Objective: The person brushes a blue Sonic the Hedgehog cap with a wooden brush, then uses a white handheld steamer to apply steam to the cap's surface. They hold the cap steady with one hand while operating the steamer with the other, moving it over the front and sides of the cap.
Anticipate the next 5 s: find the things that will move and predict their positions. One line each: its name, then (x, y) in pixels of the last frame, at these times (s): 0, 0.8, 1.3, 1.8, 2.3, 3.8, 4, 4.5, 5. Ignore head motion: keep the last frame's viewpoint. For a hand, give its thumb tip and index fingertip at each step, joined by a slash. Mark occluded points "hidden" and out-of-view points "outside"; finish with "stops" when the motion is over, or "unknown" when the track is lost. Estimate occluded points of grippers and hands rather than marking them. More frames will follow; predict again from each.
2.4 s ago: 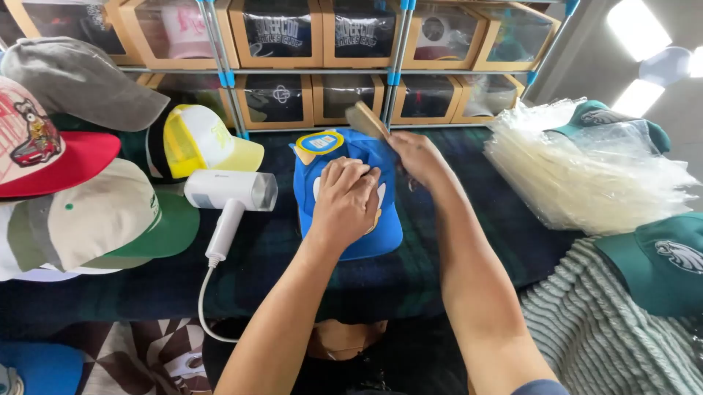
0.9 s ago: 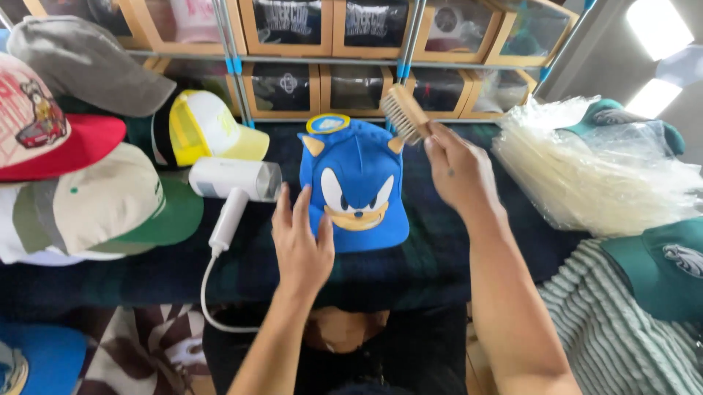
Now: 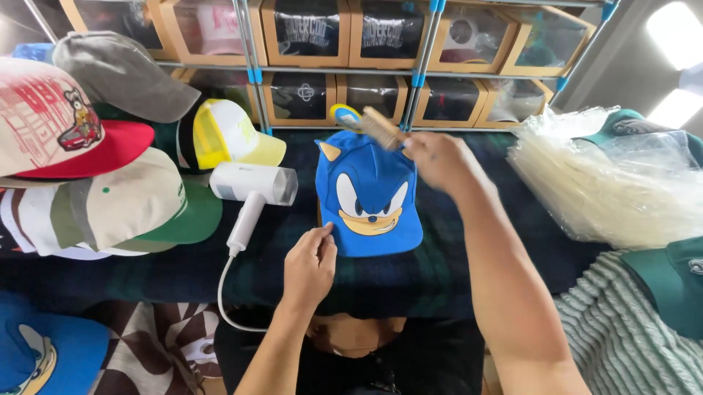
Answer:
wooden brush: (395, 136) (285, 99) (329, 125) (366, 118) (371, 110) (294, 186) (303, 210) (308, 147) (359, 125)
round yellow-rimmed cap tag: (346, 115) (346, 115) (373, 120) (375, 121) (376, 123) (372, 130) stops
left hand: (329, 238)/(335, 228) (283, 104)/(284, 95) (329, 130)/(328, 116) (365, 120)/(362, 131) (365, 110)/(363, 114) (296, 184)/(298, 184) (302, 210)/(300, 207) (299, 167)/(294, 139) (353, 125)/(356, 129)
right hand: (408, 145)/(405, 145) (343, 106)/(362, 82) (395, 162)/(390, 150) (383, 164)/(383, 159) (387, 165)/(387, 162) (388, 157)/(394, 162) (386, 157)/(391, 161) (389, 162)/(392, 162) (391, 157)/(397, 162)

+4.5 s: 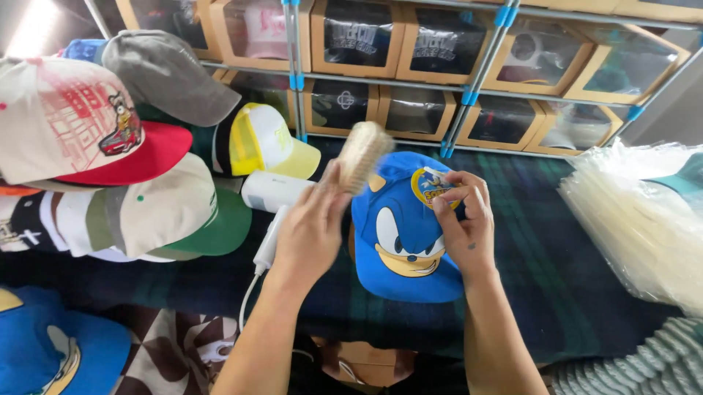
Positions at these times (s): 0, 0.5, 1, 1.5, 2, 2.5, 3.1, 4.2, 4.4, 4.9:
wooden brush: (349, 178) (405, 153) (353, 144) (318, 218) (357, 194) (339, 220) (342, 224) (332, 205) (334, 222) (335, 201)
left hand: (338, 200)/(335, 168) (400, 154)/(401, 156) (349, 153)/(345, 149) (320, 221)/(313, 211) (351, 209)/(345, 181) (341, 222)/(341, 220) (347, 229)/(342, 210) (327, 218)/(323, 205) (329, 235)/(324, 217) (334, 205)/(324, 227)
right hand: (436, 200)/(439, 201) (439, 196)/(446, 201) (433, 195)/(441, 197) (376, 180)/(371, 153) (395, 207)/(395, 197) (399, 210)/(399, 203) (403, 210)/(399, 204) (407, 207)/(400, 201) stops

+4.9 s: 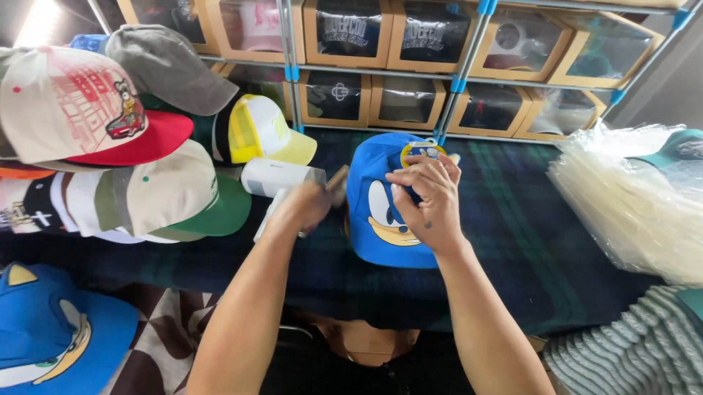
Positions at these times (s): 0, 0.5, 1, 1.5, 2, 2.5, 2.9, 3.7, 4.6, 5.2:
wooden brush: (330, 190) (360, 128) (348, 154) (352, 165) (368, 144) (374, 124) (348, 128) (389, 184) (430, 174) (371, 253)
round yellow-rimmed cap tag: (423, 156) (416, 141) (405, 127) (411, 137) (416, 145) (419, 139) (420, 136) (428, 150) (426, 162) (426, 162)
left hand: (328, 193)/(320, 215) (350, 134)/(349, 137) (336, 149)/(334, 164) (332, 193)/(344, 166) (356, 155)/(363, 147) (369, 129)/(359, 146) (345, 141)/(345, 153) (380, 205)/(380, 174) (366, 255)/(332, 231) (364, 258)/(362, 239)
right hand: (394, 182)/(386, 178) (395, 180)/(386, 174) (386, 176)/(387, 165) (404, 147)/(403, 137) (431, 139)/(420, 145) (439, 138)/(423, 143) (441, 140)/(423, 142) (439, 143)/(424, 149) (438, 194)/(442, 169) (385, 264)/(373, 250)

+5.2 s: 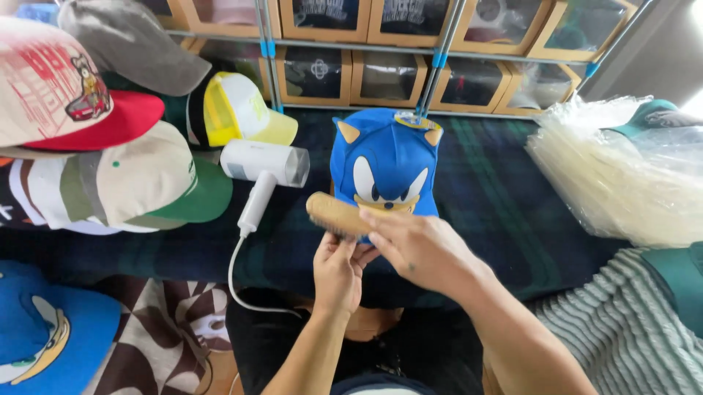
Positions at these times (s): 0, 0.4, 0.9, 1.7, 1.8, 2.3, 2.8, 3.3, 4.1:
wooden brush: (360, 224) (483, 218) (468, 201) (440, 147) (458, 170) (485, 200) (476, 190) (462, 176) (462, 176)
white handheld steamer: (265, 170) (265, 170) (265, 170) (265, 170) (265, 170) (265, 170) (265, 170) (261, 163) (250, 66)
round yellow-rimmed cap tag: (415, 121) (415, 121) (415, 121) (415, 121) (415, 121) (415, 121) (415, 121) (415, 121) (385, 40)
left hand: (352, 232)/(349, 214) (347, 229)/(349, 211) (369, 231)/(374, 228) (346, 126)/(359, 118) (350, 125)/(360, 118) (345, 121)/(356, 115) (350, 111)/(341, 94) (275, 154)/(254, 154) (258, 115)/(246, 94)
right hand: (373, 234)/(361, 222) (498, 237)/(491, 219) (474, 221)/(480, 204) (442, 164)/(445, 152) (459, 183)/(463, 176) (482, 214)/(492, 205) (437, 150)/(437, 132) (464, 134)/(453, 135) (404, 133)/(389, 119)

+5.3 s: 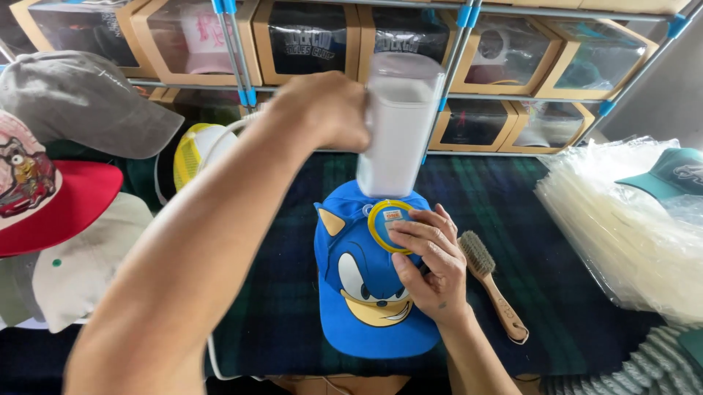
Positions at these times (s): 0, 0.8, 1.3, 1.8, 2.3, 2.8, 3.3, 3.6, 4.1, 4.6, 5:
white handheld steamer: (393, 126) (374, 127) (320, 129) (242, 234) (235, 208) (274, 162) (321, 142) (303, 144) (251, 265) (245, 257) (255, 256)
round yellow-rimmed cap tag: (393, 225) (377, 229) (360, 226) (356, 225) (364, 224) (375, 219) (377, 220) (374, 222) (362, 219) (369, 234) (399, 239)
left hand: (359, 137)/(362, 124) (344, 132)/(345, 125) (315, 150)/(310, 141) (266, 257)/(258, 264) (269, 215)/(253, 215) (281, 203)/(262, 189) (291, 161)/(287, 166) (292, 171)/(283, 177) (278, 281)/(273, 303) (272, 276)/(269, 294) (280, 267)/(278, 289)
right hand: (396, 253)/(392, 235) (399, 251)/(393, 231) (401, 245)/(398, 226) (403, 244)/(398, 222) (402, 244)/(398, 220) (401, 246)/(401, 215) (402, 245)/(402, 215) (404, 246)/(402, 217) (407, 244)/(403, 216) stops

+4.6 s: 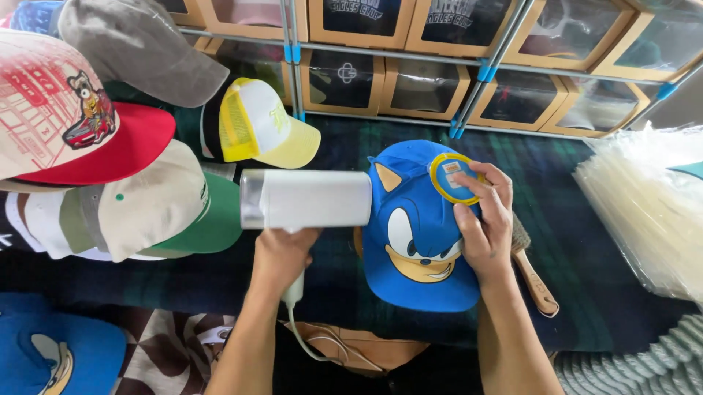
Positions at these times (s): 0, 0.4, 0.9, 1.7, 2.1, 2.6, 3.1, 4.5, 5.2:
white handheld steamer: (303, 205) (305, 204) (307, 166) (300, 186) (410, 89) (413, 87) (389, 87) (383, 89) (301, 214)
round yellow-rimmed cap tag: (456, 178) (459, 180) (456, 178) (454, 180) (454, 186) (454, 186) (455, 187) (456, 185) (416, 151)
left hand: (318, 229)/(313, 247) (325, 222)/(322, 244) (320, 191)/(316, 208) (310, 211)/(301, 218) (392, 105)/(364, 105) (389, 97)/(364, 98) (365, 101)/(351, 89) (356, 125)/(342, 111) (316, 241)/(309, 258)
right hand: (460, 204)/(456, 178) (460, 204)/(456, 179) (458, 203)/(456, 177) (456, 207)/(455, 181) (454, 211)/(452, 187) (448, 214)/(453, 187) (453, 209)/(455, 187) (454, 206)/(454, 184) (424, 155)/(415, 145)

